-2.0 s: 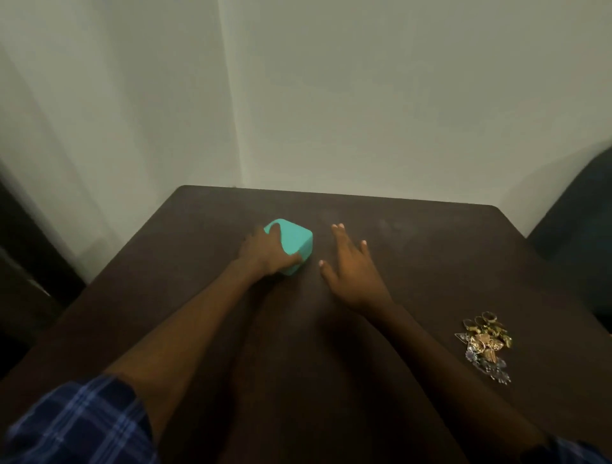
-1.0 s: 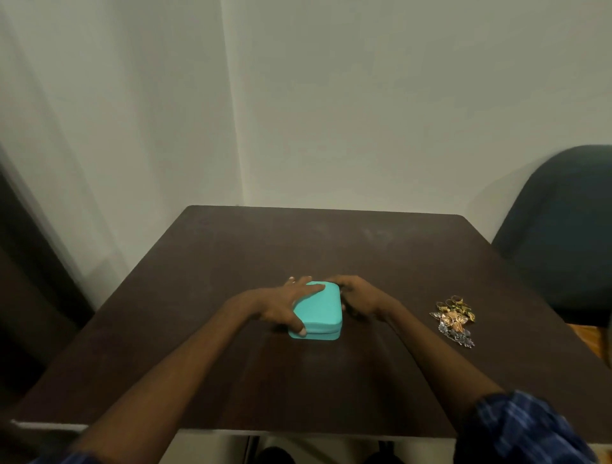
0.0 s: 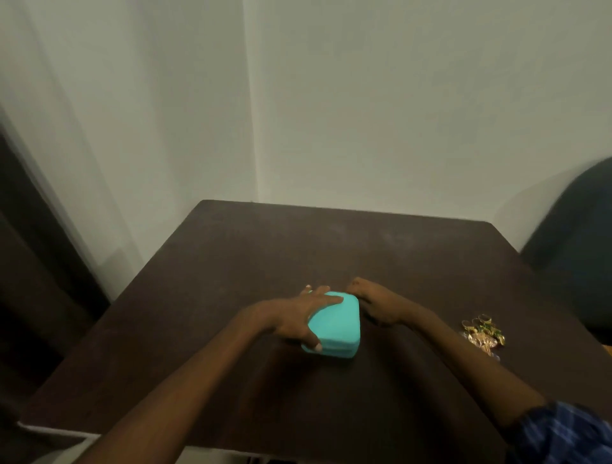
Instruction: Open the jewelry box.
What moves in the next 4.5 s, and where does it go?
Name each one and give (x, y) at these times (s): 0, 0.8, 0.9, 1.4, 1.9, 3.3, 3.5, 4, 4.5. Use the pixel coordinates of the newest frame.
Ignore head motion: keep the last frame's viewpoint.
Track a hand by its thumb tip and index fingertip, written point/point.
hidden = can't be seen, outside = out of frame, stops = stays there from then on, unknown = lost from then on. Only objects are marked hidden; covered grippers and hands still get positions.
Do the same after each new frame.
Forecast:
left hand: (319, 345)/(340, 292) (320, 345)/(343, 296) (320, 345)/(342, 296) (325, 343)/(341, 294) (328, 340)/(339, 297) (296, 306)/(296, 301) (297, 304)/(298, 296) (317, 341)/(314, 289) (312, 264)/(319, 271)
right hand: (352, 297)/(342, 300) (352, 301)/(335, 300) (352, 300)/(339, 301) (366, 314)/(369, 323) (313, 354)/(309, 359) (325, 349)/(330, 298) (324, 350)/(330, 297) (330, 353)/(362, 292) (328, 354)/(354, 293)

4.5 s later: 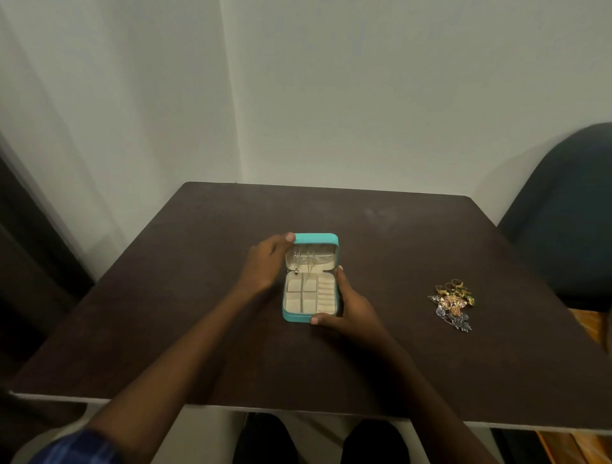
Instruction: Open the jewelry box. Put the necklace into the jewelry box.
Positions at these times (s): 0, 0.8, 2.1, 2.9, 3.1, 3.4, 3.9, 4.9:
turquoise jewelry box: (311, 281) (310, 274) (301, 271) (297, 272) stops
thin silver chain necklace: (312, 260) (312, 260) (312, 223) (344, 269) (355, 266) (351, 257) (360, 265) (361, 276)
left hand: (289, 235)/(297, 242) (287, 250)/(295, 246) (276, 250)/(284, 252) (300, 235)/(298, 217) (335, 229)/(354, 227) (340, 254)/(352, 257) (324, 263)/(331, 264) (346, 274)/(350, 275)
right hand: (306, 317)/(332, 261) (315, 283)/(330, 260) (325, 202)/(322, 211) (353, 222)/(347, 234) (351, 218)/(342, 227) (365, 221)/(354, 224) (374, 237)/(365, 243) (379, 230)/(369, 233)

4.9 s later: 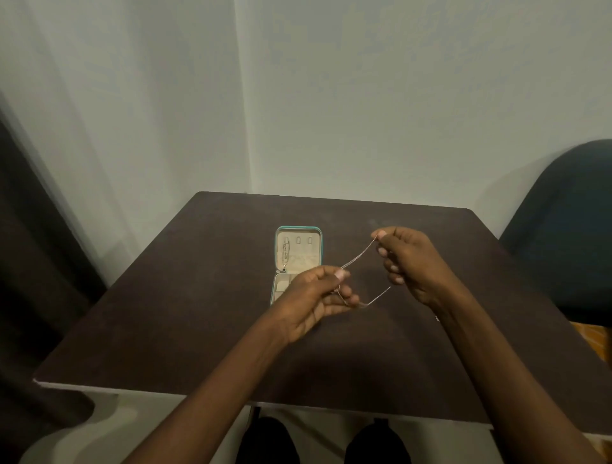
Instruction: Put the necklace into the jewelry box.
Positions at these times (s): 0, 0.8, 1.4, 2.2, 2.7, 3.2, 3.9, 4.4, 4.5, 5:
thin silver chain necklace: (361, 277) (363, 261) (340, 283) (351, 291) (335, 296) (334, 303) (335, 303) (338, 301) (334, 306) (346, 279)
left hand: (348, 275)/(351, 277) (335, 273)/(336, 256) (349, 260)/(347, 245) (352, 252)/(346, 234) (352, 251)/(356, 248) (354, 254)/(357, 257) (349, 253)/(357, 263) (355, 266)/(355, 268) (354, 264)/(353, 267) (348, 259)/(350, 243)
right hand: (379, 235)/(369, 238) (390, 220)/(381, 220) (358, 253)/(350, 251) (363, 249)/(359, 256) (365, 246)/(360, 252) (360, 249)/(355, 253) (355, 258)/(354, 259) (354, 263)/(351, 262) (353, 261)/(351, 260) (361, 267)/(357, 268)

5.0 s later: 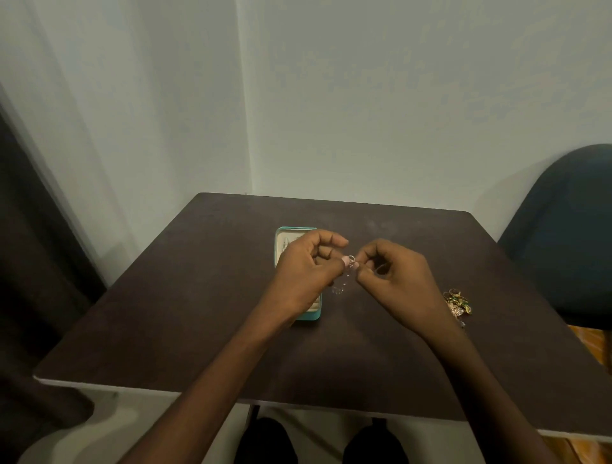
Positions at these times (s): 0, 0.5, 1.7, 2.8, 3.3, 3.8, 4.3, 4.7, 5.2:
thin silver chain necklace: (344, 278) (354, 285) (364, 297) (345, 315) (342, 313) stops
left hand: (346, 259)/(348, 242) (348, 267)/(355, 241) (328, 314)/(332, 309) (356, 376)/(348, 379) (356, 369)/(350, 373) (359, 374)/(351, 373) (332, 336)/(331, 323) (286, 287)/(285, 273) (292, 298)/(288, 281)
right hand: (359, 267)/(355, 267) (362, 269)/(363, 273) (391, 264)/(383, 252) (347, 277)/(349, 281) (343, 274)/(345, 277) (343, 269)/(349, 274) (344, 252)/(349, 262) (293, 258)/(303, 265) (279, 262)/(293, 266)

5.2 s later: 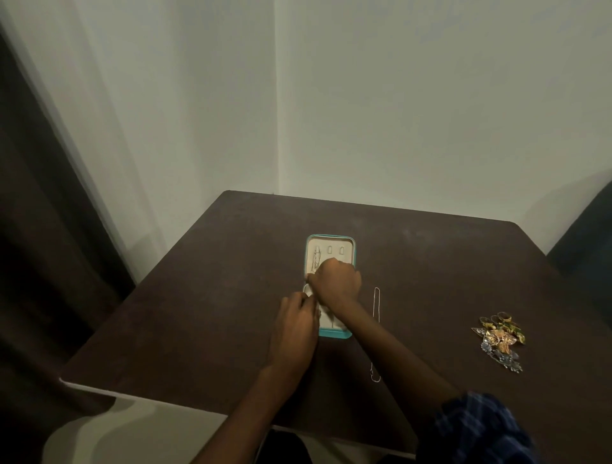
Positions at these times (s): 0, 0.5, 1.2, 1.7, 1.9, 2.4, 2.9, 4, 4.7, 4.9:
thin silver necklace with pendant: (317, 259) (315, 255) (319, 241) (324, 225) (349, 219) (363, 233) (399, 258) (439, 312) (417, 343) (410, 340)
left hand: (322, 312)/(319, 292) (322, 309)/(318, 289) (322, 313)/(318, 290) (322, 313)/(320, 290) (324, 305)/(323, 291) (369, 239)/(359, 218) (386, 257)/(392, 254) (432, 379)/(426, 372) (422, 427)/(426, 420) (416, 444)/(418, 425)
right hand: (308, 270)/(323, 275) (313, 261)/(318, 267) (323, 204)/(321, 206) (343, 167)/(342, 170) (358, 156)/(357, 159) (388, 185)/(370, 187) (422, 196)/(409, 194) (447, 236)/(437, 231) (415, 286)/(412, 287) (403, 289)/(399, 288)

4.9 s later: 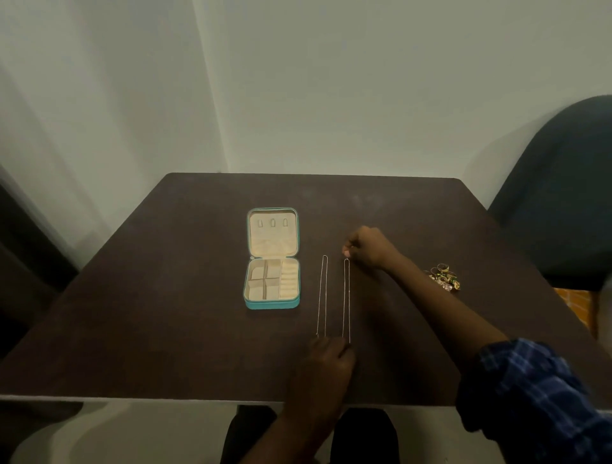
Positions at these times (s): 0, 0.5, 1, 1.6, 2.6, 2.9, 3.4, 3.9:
left hand: (361, 394)/(362, 376) (362, 367)/(362, 362) (368, 371)/(363, 363) (321, 360)/(322, 345) (317, 347)/(315, 349) (312, 350)/(312, 352) (315, 360)/(314, 361) (306, 355)/(306, 359)
right hand: (350, 253)/(347, 253) (344, 249)/(344, 250) (342, 247)/(339, 247) (355, 279)/(354, 279) (326, 329)/(320, 326) (319, 338)/(313, 330) (328, 362)/(326, 354) (316, 348)/(322, 348)

